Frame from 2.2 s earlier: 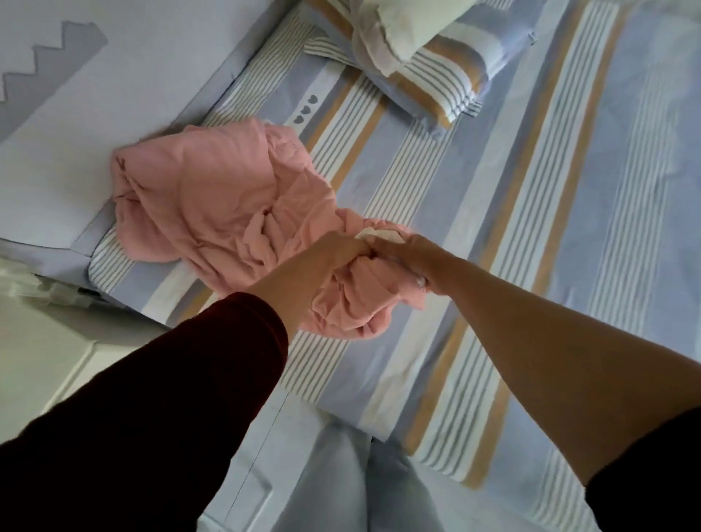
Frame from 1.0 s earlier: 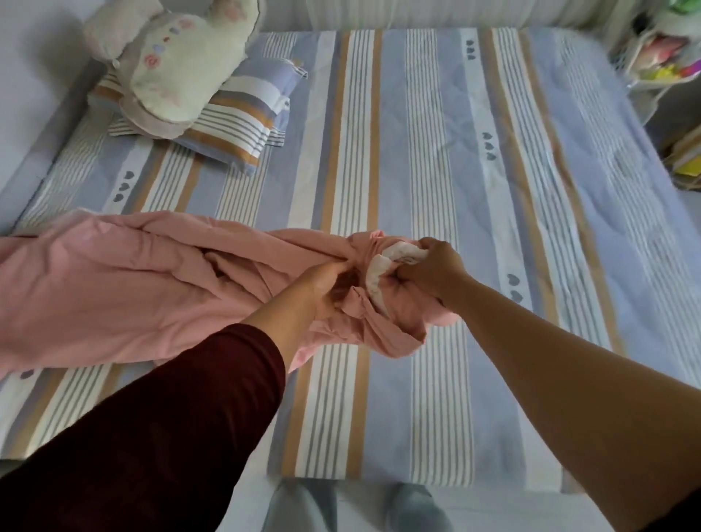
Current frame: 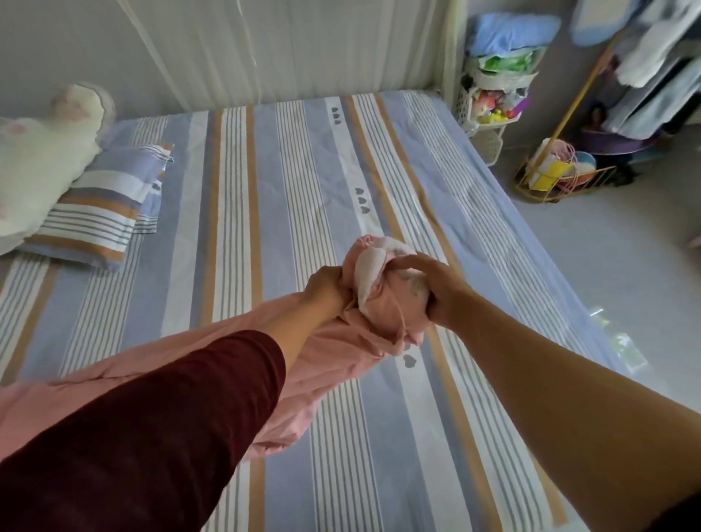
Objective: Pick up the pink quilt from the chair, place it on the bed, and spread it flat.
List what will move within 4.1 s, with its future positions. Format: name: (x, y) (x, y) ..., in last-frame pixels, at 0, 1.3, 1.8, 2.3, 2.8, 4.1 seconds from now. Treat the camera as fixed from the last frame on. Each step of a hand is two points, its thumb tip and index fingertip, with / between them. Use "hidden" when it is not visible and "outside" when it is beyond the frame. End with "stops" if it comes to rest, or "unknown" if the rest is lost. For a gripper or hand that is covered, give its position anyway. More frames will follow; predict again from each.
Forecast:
pink quilt: (175, 349) (438, 334) (462, 376) (410, 383) (389, 398) (362, 383)
left hand: (348, 279)/(349, 293) (520, 225)/(508, 221) (523, 275)/(512, 271) (422, 301)/(414, 295) (366, 320)/(363, 312) (347, 318)/(339, 325)
right hand: (391, 264)/(388, 265) (633, 274)/(622, 283) (587, 310)/(598, 316) (507, 292)/(510, 276) (464, 314)/(470, 302) (443, 291)/(467, 303)

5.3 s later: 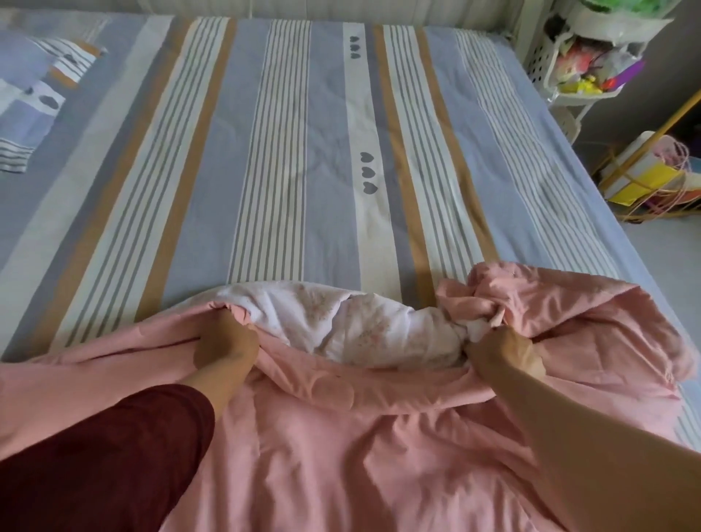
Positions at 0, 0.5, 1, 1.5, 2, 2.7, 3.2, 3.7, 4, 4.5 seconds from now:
pink quilt: (329, 439) (350, 170) (320, 300) (320, 300) (320, 300) (320, 300) (314, 303) (314, 315) (310, 327) (296, 376)
left hand: (241, 327)/(227, 319) outside (331, 158)/(306, 122) (383, 232)/(376, 207) (462, 400)/(471, 390) outside outside outside/(312, 527) outside/(277, 521) outside
right hand: (476, 341)/(496, 341) outside (405, 154)/(426, 137) (462, 247)/(471, 232) (520, 405)/(520, 387) outside outside outside/(399, 515) outside outside

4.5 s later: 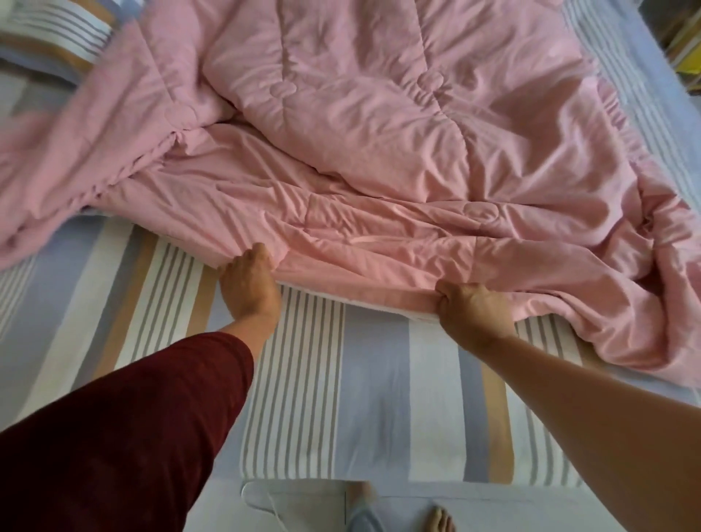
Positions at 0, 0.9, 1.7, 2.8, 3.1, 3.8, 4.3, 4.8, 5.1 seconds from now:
pink quilt: (350, 154) (352, 251) (431, 238) (516, 190) (608, 191) (587, 192) (608, 213) (602, 232) (544, 225)
left hand: (254, 271)/(262, 265) (233, 508)/(236, 491) (518, 389)/(514, 388) (620, 313)/(618, 315) outside (690, 392)/(684, 366) outside outside (659, 399)/(637, 406)
right hand: (443, 292)/(443, 299) (439, 529)/(430, 521) (597, 392)/(583, 391) (698, 299)/outside outside outside outside outside outside

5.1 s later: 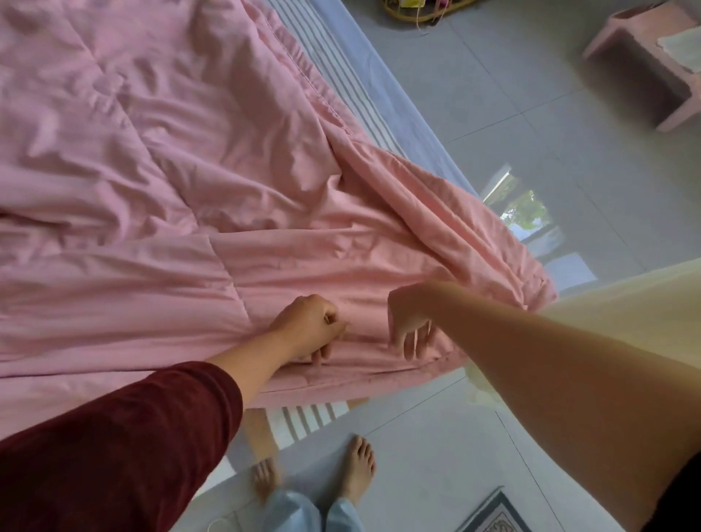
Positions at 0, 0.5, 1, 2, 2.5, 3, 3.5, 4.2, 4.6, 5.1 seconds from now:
pink quilt: (175, 208) (81, 233) (56, 250) outside outside outside outside (127, 250) (127, 250) (148, 121)
left hand: (349, 323)/(333, 337) (183, 407)/(160, 403) (92, 412)/(104, 384) outside outside outside outside outside (154, 164)/(159, 154) (272, 93)/(266, 69)
right hand: (400, 353)/(407, 351) (210, 415)/(208, 397) (160, 409)/(166, 378) outside/(156, 530) outside outside outside (132, 273)/(136, 283) (267, 119)/(260, 117) (329, 98)/(330, 104)

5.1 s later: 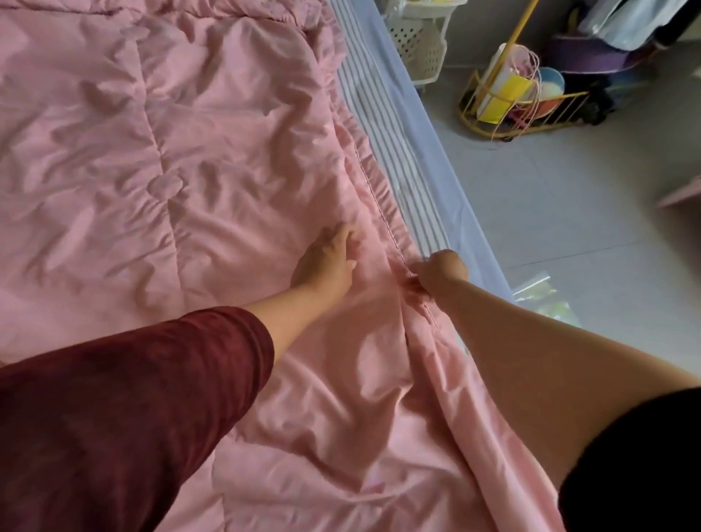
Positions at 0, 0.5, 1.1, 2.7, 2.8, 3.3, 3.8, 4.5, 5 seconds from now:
pink quilt: (197, 263) (297, 255) (244, 253) hidden hidden hidden (211, 2) (211, 2) (251, 75)
left hand: (353, 260)/(352, 230) (389, 268)/(373, 212) (319, 246)/(305, 226) unknown
right hand: (416, 268)/(415, 274) (480, 224)/(493, 203) (375, 264)/(389, 228) unknown

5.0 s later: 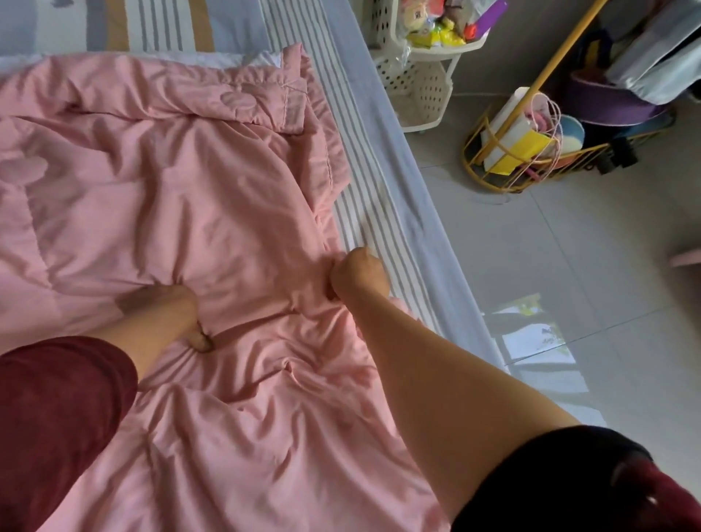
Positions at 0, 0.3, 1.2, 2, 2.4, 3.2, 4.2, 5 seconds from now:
pink quilt: (208, 307) (223, 309) (189, 308) (180, 299) (189, 247) (172, 169) (183, 111) (298, 113)
left hand: (218, 349)/(175, 312) (217, 313)/(202, 271) (212, 234)/(202, 199) (155, 156)/(160, 137) (184, 165)/(176, 148) (175, 156)/(173, 161) outside (322, 5)/(327, 3)
right hand: (343, 264)/(356, 265) (375, 225)/(376, 228) (258, 239)/(276, 190) (276, 160)/(282, 145) (267, 149)/(283, 149) (202, 95)/(234, 91) (274, 36)/(276, 27) (361, 50)/(366, 49)

